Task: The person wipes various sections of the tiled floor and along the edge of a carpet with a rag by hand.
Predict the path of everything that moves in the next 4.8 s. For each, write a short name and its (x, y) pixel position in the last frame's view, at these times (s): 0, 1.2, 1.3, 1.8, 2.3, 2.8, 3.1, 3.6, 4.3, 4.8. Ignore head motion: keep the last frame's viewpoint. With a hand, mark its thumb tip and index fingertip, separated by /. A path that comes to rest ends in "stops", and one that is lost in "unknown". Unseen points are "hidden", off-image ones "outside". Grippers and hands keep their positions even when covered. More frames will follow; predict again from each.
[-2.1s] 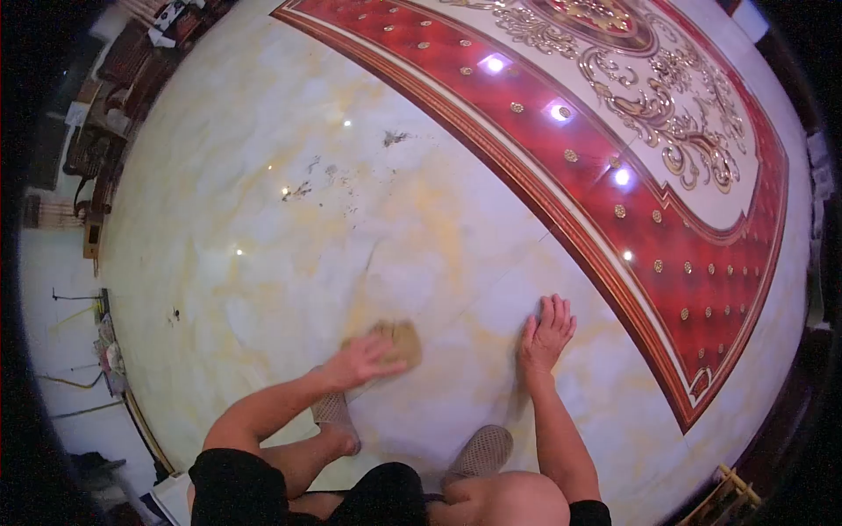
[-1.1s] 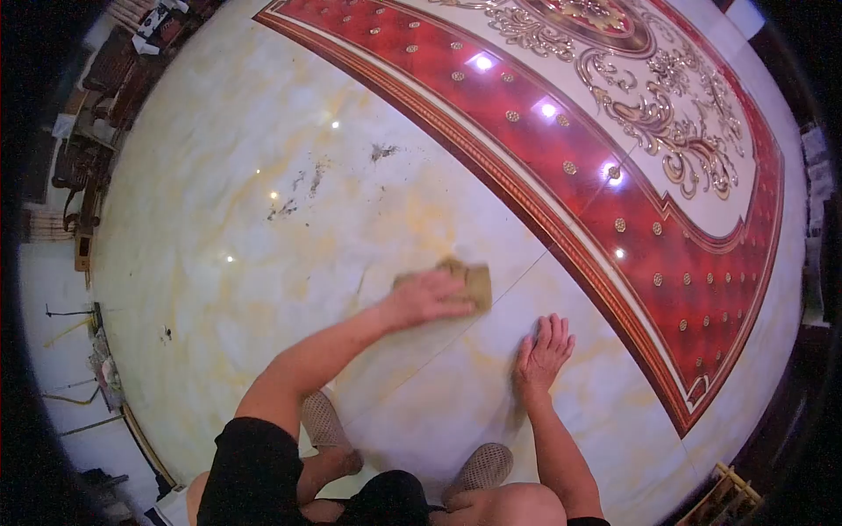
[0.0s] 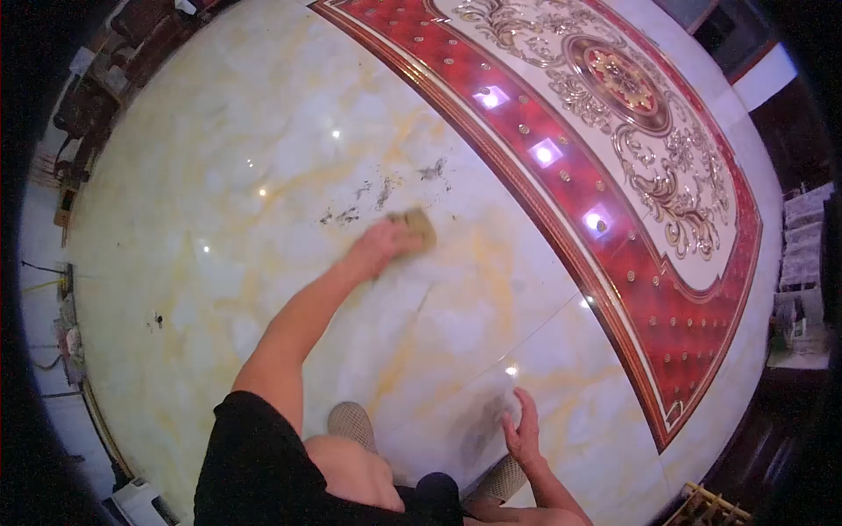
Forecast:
yellow-brown rag: (409, 234) (362, 367) (361, 362) (296, 200) (200, 400) (232, 283) (259, 251) (245, 422) (292, 261) (191, 283)
left hand: (398, 253)/(420, 243) (349, 376)/(374, 383) (342, 371)/(365, 381) (293, 211)/(286, 180) (198, 399)/(185, 396) (254, 293)/(235, 273) (264, 256)/(242, 241) (260, 422)/(236, 418) (273, 262)/(291, 249) (177, 288)/(182, 280)
right hand: (506, 414)/(518, 393) (509, 424)/(514, 406) (507, 424)/(511, 405) (458, 426)/(461, 400) (280, 330)/(271, 295) (292, 308)/(289, 290) (304, 315)/(298, 299) (336, 317)/(334, 309) (362, 331)/(357, 329) (335, 340)/(331, 340)

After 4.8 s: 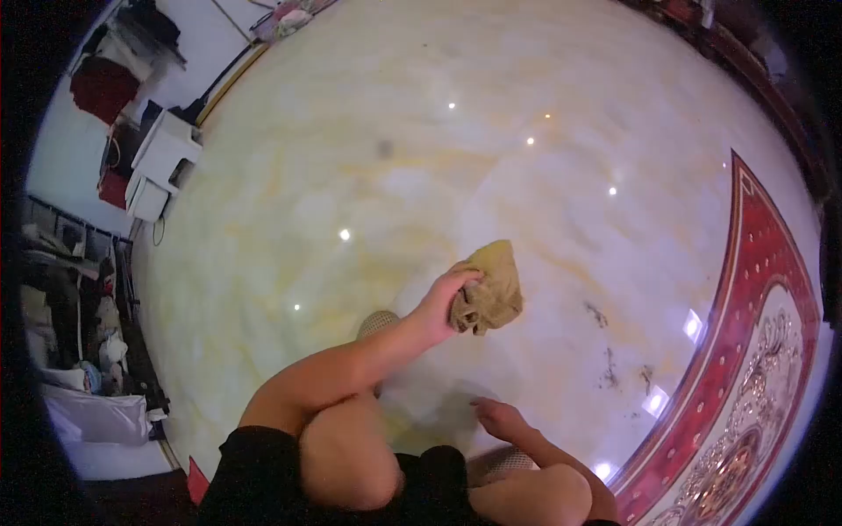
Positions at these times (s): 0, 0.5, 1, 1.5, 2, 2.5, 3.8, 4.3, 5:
yellow-brown rag: (487, 289) (327, 227) (510, 231) (347, 169) (512, 211) (414, 210) (479, 204) (609, 222) (510, 162)
small dark piece of debris: (384, 149) (384, 149) (384, 149) (384, 149) (541, 214) (547, 226) (547, 226) (630, 257) (653, 261)
left hand: (476, 276)/(480, 262) (336, 227)/(323, 215) (505, 235)/(517, 210) (354, 165)/(345, 155) (503, 203)/(507, 191) (394, 213)/(404, 216) (399, 260)/(402, 255) (404, 262)/(406, 257) (418, 202)/(423, 187)
right hand: (475, 413)/(471, 403) (502, 385)/(502, 376) (451, 284)/(468, 262) (429, 233)/(443, 214) (503, 254)/(514, 252) (411, 229)/(419, 197) (464, 228)/(472, 193) (601, 232)/(619, 212) (505, 184)/(506, 163)

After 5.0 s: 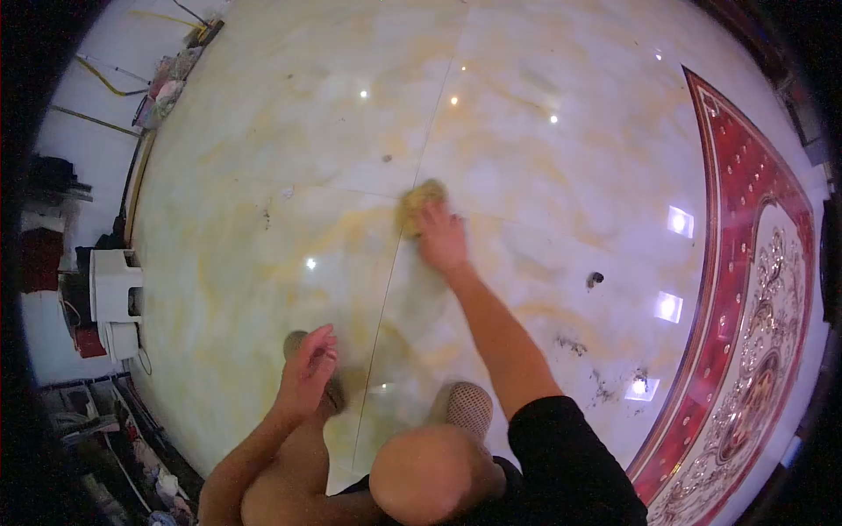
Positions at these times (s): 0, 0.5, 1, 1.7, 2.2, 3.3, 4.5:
yellow-brown rag: (422, 209) (579, 264) (561, 300) (503, 286) (454, 223) (270, 204) (231, 224)
small white scrap: (287, 192) (287, 192) (287, 192) (287, 192) (287, 192) (292, 193) (383, 137)
left hand: (330, 359)/(328, 332) (359, 334)/(362, 307) (383, 334)/(393, 309) (385, 334)/(396, 311) (375, 258)/(373, 227) (292, 219)/(279, 205) (251, 224)/(238, 214)
right hand: (426, 238)/(418, 213) (572, 294)/(583, 264) (561, 329)/(567, 304) (504, 315)/(500, 291) (456, 220)/(477, 196) (360, 289)/(349, 247) (353, 289)/(345, 246)

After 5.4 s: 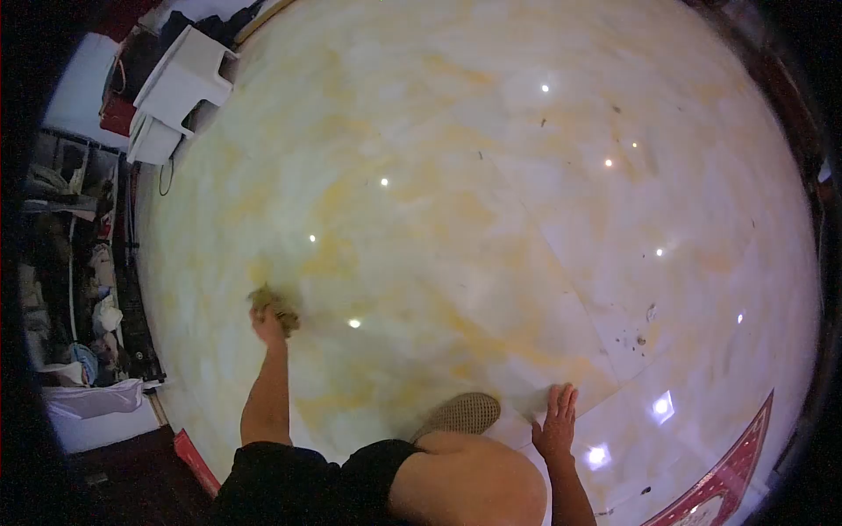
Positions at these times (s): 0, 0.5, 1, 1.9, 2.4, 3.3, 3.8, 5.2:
yellow-brown rag: (274, 309) (323, 192) (606, 234) (545, 288) (599, 308) (610, 392) (547, 348) (631, 339)
left hand: (268, 306)/(258, 301) (347, 195)/(337, 177) (604, 269)/(620, 253) (531, 328)/(551, 301) (592, 320)/(596, 291) (599, 383)/(601, 372) (524, 336)/(524, 322) (456, 307)/(455, 293)
right hand: (536, 422)/(558, 387) (536, 427)/(558, 387) (539, 426)/(559, 387) (541, 410)/(565, 384) (590, 412)/(616, 396) (602, 408)/(623, 392) (528, 374)/(544, 347) (616, 366)/(634, 344)

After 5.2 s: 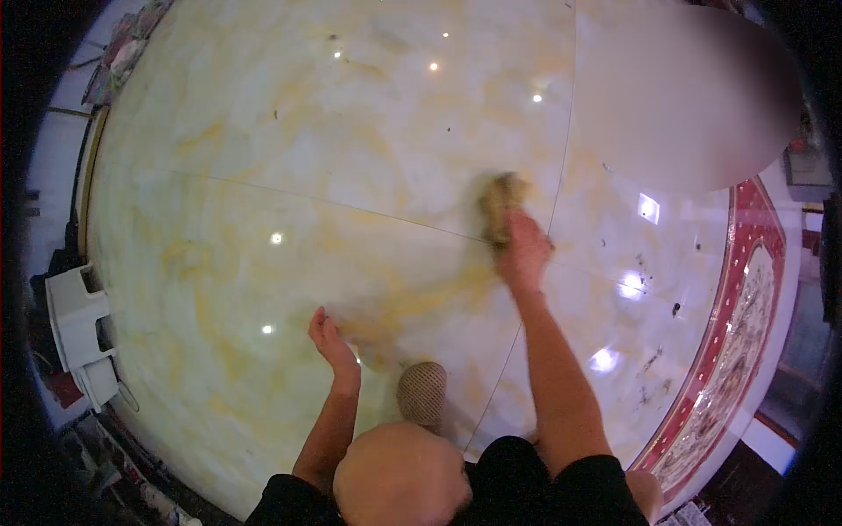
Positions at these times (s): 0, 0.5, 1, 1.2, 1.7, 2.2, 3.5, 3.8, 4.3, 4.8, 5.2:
yellow-brown rag: (504, 210) (643, 241) (446, 216) (370, 210) (532, 143) (593, 207) (493, 165) (370, 153) (222, 258) (472, 134) (222, 163)
left hand: (325, 321)/(321, 309) (338, 322)/(329, 307) (337, 316)/(326, 304) (338, 313)/(323, 297) (343, 321)/(328, 299) (359, 292)/(350, 267) (514, 159)/(488, 145) (367, 144)/(355, 142) (229, 245)/(204, 255) (480, 157)/(476, 117) (222, 158)/(204, 158)
right hand: (513, 245)/(510, 212) (643, 248)/(651, 219) (455, 247)/(430, 208) (380, 246)/(349, 224) (523, 168)/(524, 136) (583, 235)/(593, 202) (510, 172)/(493, 158) (476, 174)/(475, 141) (477, 225)/(469, 204) (501, 205)/(493, 185) (497, 220)/(489, 205)

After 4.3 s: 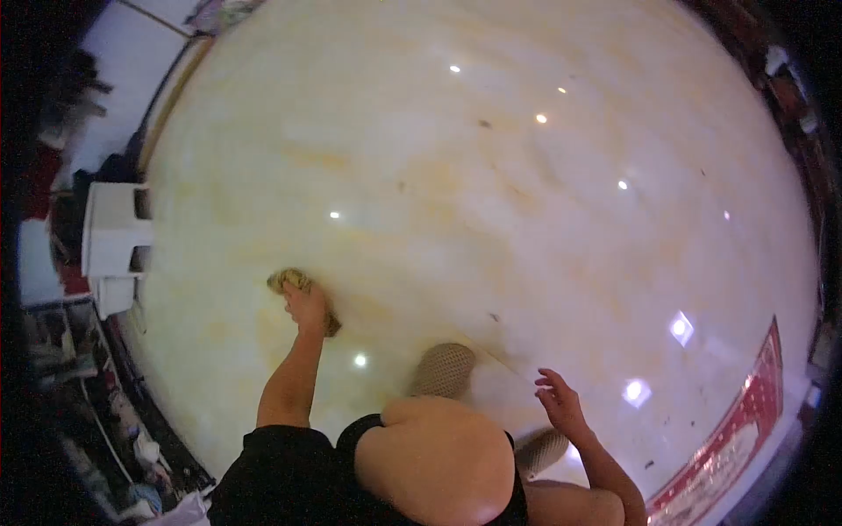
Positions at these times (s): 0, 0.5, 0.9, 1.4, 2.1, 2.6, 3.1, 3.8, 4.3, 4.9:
yellow-brown rag: (301, 295) (573, 311) (329, 206) (524, 195) (363, 143) (572, 151) (599, 233) (651, 322) (462, 268) (659, 378)
left hand: (313, 287)/(283, 283) (569, 333)/(584, 299) (331, 203)/(310, 189) (533, 222)/(536, 190) (371, 143)/(345, 130) (580, 176)/(583, 148) (584, 238)/(591, 206) (642, 337)/(661, 318) (466, 264)/(449, 237) (650, 387)/(664, 360)
right hand: (541, 392)/(543, 371) (565, 389)/(568, 369) (556, 393)/(556, 375) (558, 403)/(560, 387) (573, 389)/(597, 356) (574, 393)/(596, 355) (579, 395)/(600, 358) (582, 391)/(597, 361) (579, 412)/(587, 397) (548, 419)/(555, 408)

